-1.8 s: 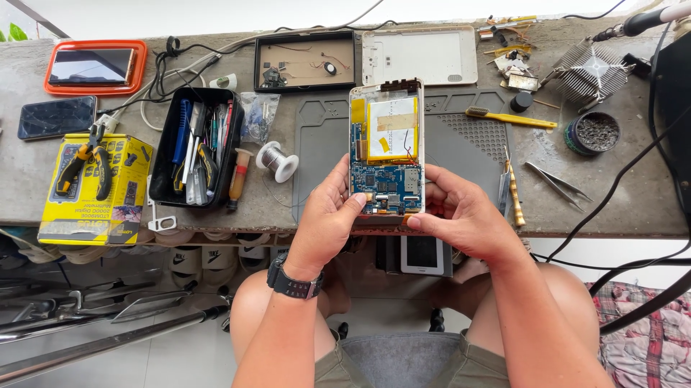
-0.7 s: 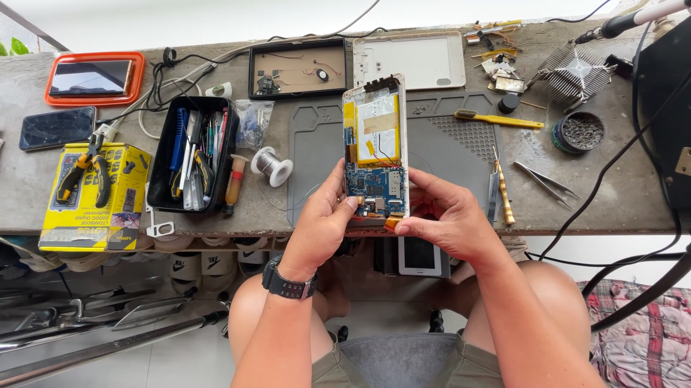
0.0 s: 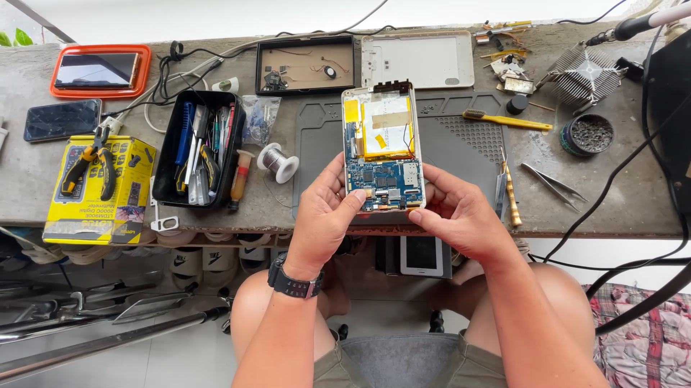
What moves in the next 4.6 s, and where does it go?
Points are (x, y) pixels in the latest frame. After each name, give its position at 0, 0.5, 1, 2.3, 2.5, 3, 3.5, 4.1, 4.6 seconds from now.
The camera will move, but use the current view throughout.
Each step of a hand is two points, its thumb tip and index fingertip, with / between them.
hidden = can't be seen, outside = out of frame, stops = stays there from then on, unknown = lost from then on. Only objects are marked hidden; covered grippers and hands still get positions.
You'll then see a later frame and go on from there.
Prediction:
opened tablet with blue circuit board and battery: (382, 150) (384, 155) (381, 146) (382, 138) (374, 138) (377, 138) (376, 141) (376, 138) (375, 159)
curved metal tweezers: (552, 183) (552, 183) (552, 183) (552, 183) (552, 183) (529, 167) (514, 158) (475, 170) (477, 167)
left hand: (362, 191)/(347, 148) (364, 191)/(350, 153) (358, 190)/(344, 148) (374, 202)/(346, 140) (366, 201)/(340, 141) (366, 199)/(344, 140) (365, 201)/(344, 141) (363, 200)/(342, 143) (365, 209)/(346, 157)
right hand: (411, 213)/(410, 165) (411, 212)/(407, 168) (415, 212)/(412, 163) (404, 209)/(411, 159) (446, 190)/(449, 163) (526, 175)/(534, 170) (525, 162)/(525, 158) (485, 168)/(478, 147) (499, 155)/(480, 156)

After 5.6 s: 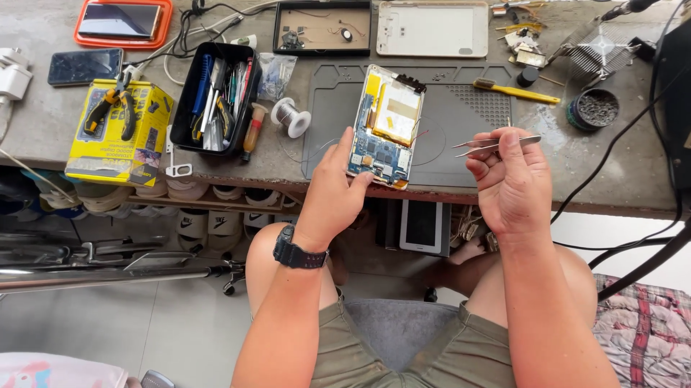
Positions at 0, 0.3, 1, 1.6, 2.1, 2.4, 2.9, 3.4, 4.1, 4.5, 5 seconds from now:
curved metal tweezers: (497, 144) (468, 150) (453, 161) (440, 183) (429, 197) (422, 201) (417, 205) (415, 204) stops
left hand: (367, 174)/(348, 128) (371, 174)/(362, 138) (427, 227)/(418, 189) (421, 234)/(409, 197) (415, 241)/(405, 200) (412, 240)/(406, 199) (407, 238)/(407, 199) stops
right hand: (514, 133)/(499, 136) (457, 155)/(471, 138) (443, 168)/(456, 155) (439, 186)/(436, 167) (432, 199)/(422, 186) (425, 204)/(419, 191) (417, 206)/(417, 194) stops

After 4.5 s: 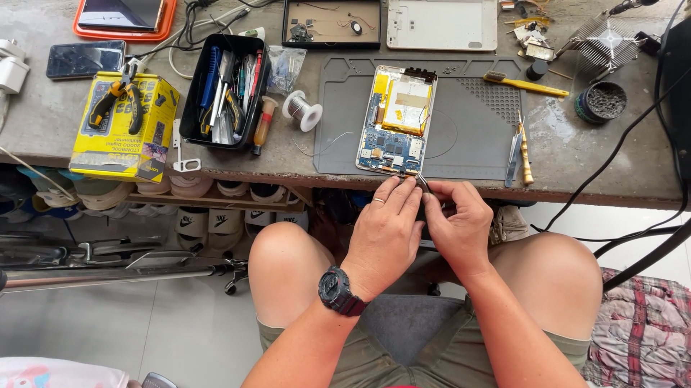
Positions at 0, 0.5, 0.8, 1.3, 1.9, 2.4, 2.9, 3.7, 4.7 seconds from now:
curved metal tweezers: (428, 190) (428, 189) (427, 189) (430, 191) (432, 190) (431, 191) (430, 191) (430, 192) (423, 214)
left hand: (418, 226)/(418, 189) (420, 226)/(418, 191) (420, 209)/(420, 184) (365, 175)/(354, 151) (373, 178)/(360, 160) (371, 173)/(360, 162) (368, 174)/(359, 159) (376, 180)/(362, 158) (397, 182)/(354, 148)
right hand: (427, 193)/(429, 183) (427, 193)/(430, 184) (429, 193)/(431, 182) (431, 194)/(432, 185) (432, 195)/(433, 186) (431, 196)/(431, 187) (432, 196)/(433, 187) (429, 197)/(431, 187) (424, 219)/(419, 207)

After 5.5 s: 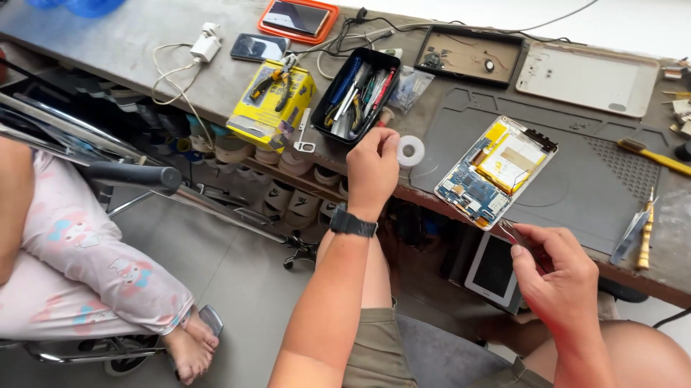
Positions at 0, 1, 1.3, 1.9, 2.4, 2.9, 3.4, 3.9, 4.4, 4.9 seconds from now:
opened tablet with blue circuit board and battery: (497, 172) (497, 172) (497, 172) (500, 174) (524, 181) (528, 181) stops
curved metal tweezers: (519, 240) (532, 238) (543, 238) (552, 241) (536, 240) (527, 238) (524, 236) (527, 234) stops
white spool of solder wire: (408, 151) (407, 137) stops
left hand: (393, 138)/(398, 139) (409, 142)/(411, 126) (437, 151)/(436, 137) (494, 229)/(476, 162) (486, 229)/(505, 155) (491, 218)/(505, 161) (491, 212)/(499, 162) stops
right hand: (521, 248)/(516, 230) (530, 244)/(532, 224) (539, 240)/(543, 224) (546, 239)/(552, 226) (530, 241)/(535, 228) (525, 237)/(526, 226) (524, 235)/(523, 225) stops

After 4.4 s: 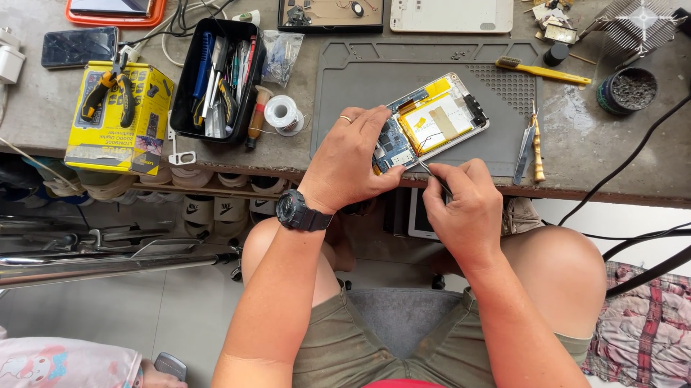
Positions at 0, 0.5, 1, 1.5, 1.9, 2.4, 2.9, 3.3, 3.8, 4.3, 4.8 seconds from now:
curved metal tweezers: (438, 180) (437, 178) (435, 169) (434, 160) (443, 171) (443, 172) (436, 176) (438, 177) (445, 179) (493, 152) (504, 136)
left hand: (402, 167)/(389, 112) (402, 167)/(389, 113) (405, 165)/(389, 114) (406, 166)/(388, 114) (404, 167)/(388, 115) (403, 164)/(389, 113) (401, 165)/(389, 115) (403, 168)/(391, 106) (408, 171)/(390, 96) (411, 172)/(392, 97) (424, 177)/(386, 105)
right hand: (436, 178)/(432, 169) (437, 177)/(433, 169) (436, 170)/(433, 168) (440, 163)/(431, 160) (442, 172)/(437, 163) (444, 168)/(435, 162) (433, 172)/(428, 162) (435, 172)/(432, 163) (442, 176)/(443, 164) (489, 155)/(493, 148) (499, 139)/(506, 124)

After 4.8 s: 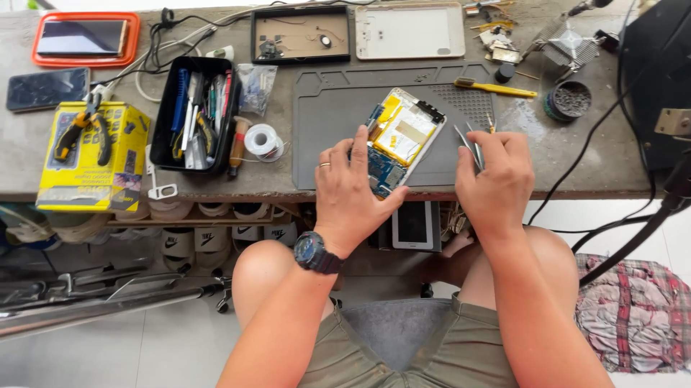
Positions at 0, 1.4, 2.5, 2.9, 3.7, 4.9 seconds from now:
left hand: (403, 191)/(361, 127) (363, 199)/(357, 135) stops
right hand: (467, 151)/(471, 137) (393, 174)/(392, 159) (395, 166)/(397, 161) (394, 168)/(397, 165) (393, 170)/(394, 163) (391, 163)/(399, 160)

